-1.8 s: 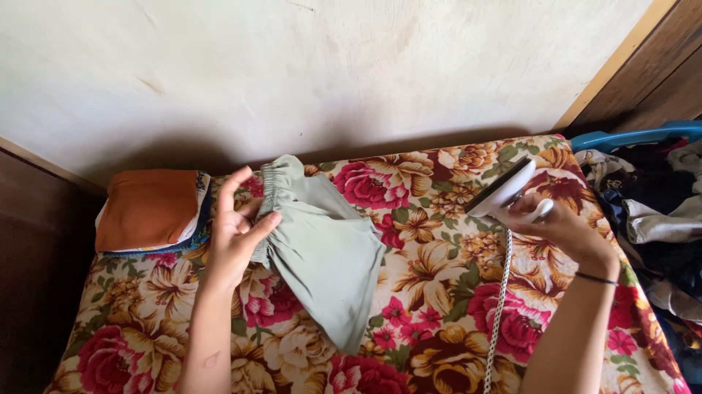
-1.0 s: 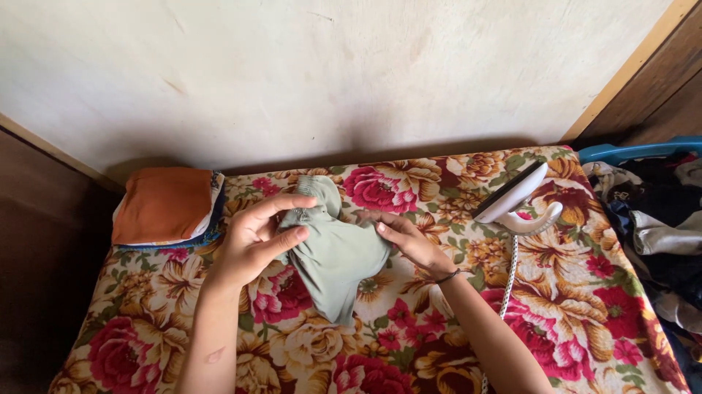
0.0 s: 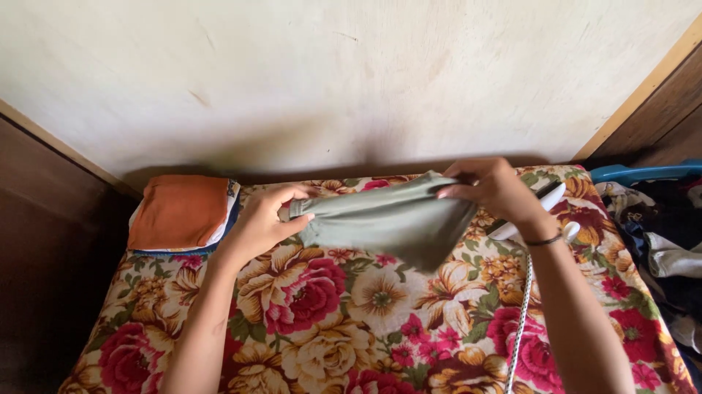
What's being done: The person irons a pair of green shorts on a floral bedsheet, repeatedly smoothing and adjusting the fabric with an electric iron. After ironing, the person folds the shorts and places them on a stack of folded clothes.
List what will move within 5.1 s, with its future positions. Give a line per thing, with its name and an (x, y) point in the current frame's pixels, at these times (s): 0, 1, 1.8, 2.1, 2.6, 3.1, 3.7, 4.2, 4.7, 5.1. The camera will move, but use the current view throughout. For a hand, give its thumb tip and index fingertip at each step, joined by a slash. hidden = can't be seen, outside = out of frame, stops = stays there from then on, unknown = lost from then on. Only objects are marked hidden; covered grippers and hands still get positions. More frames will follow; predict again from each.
green shorts: (386, 219) (388, 268) (399, 266) (389, 274) (373, 228) (415, 270) (389, 270) (398, 247) stops
left hand: (305, 219)/(305, 200) (346, 283)/(336, 271) (349, 288)/(339, 276) (350, 283)/(340, 291) (312, 255)/(311, 250) (343, 302)/(349, 285) (325, 301)/(352, 297) (366, 237)/(359, 243) (363, 241)/(365, 236) (420, 295)/(430, 260)
right hand: (442, 197)/(440, 183) (420, 236)/(416, 232) (402, 197)/(406, 194) (395, 210)/(402, 206) (418, 188)/(426, 178) (426, 176)/(428, 164) (385, 347)/(377, 311) (421, 270)/(428, 247) (416, 265)/(410, 256) (443, 260)/(438, 251)

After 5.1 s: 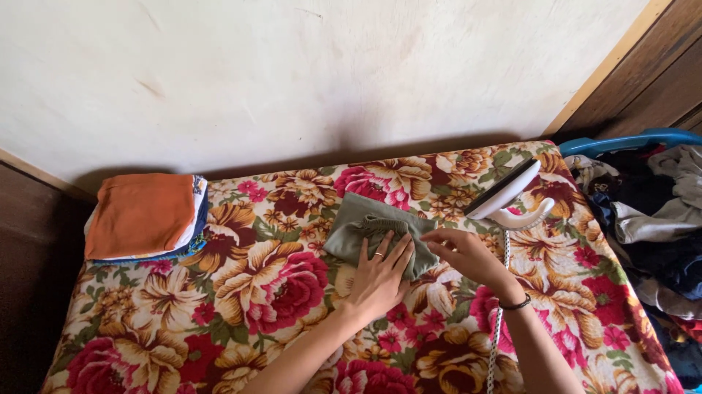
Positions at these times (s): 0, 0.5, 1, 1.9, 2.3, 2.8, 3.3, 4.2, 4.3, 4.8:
green shorts: (378, 234) (387, 207) (374, 209) (380, 249) (380, 241) (382, 249) (383, 249) (242, 232) (191, 217) (126, 219)
left hand: (405, 282)/(413, 246) (327, 195)/(358, 188) (346, 232)/(339, 221) (337, 290)/(327, 289) (377, 259)/(382, 223) (353, 222)/(342, 216) (345, 263)/(325, 280) (208, 244)/(197, 210) (149, 232)/(147, 201) (82, 252)/(84, 211)
right hand: (426, 244)/(420, 236) (413, 257)/(394, 280) (390, 223)/(401, 205) (429, 274)/(434, 247) (378, 247)/(383, 215) (414, 220)/(428, 205) (417, 248)/(442, 260) (264, 239)/(272, 210) (221, 233)/(231, 202) (147, 235)/(156, 207)

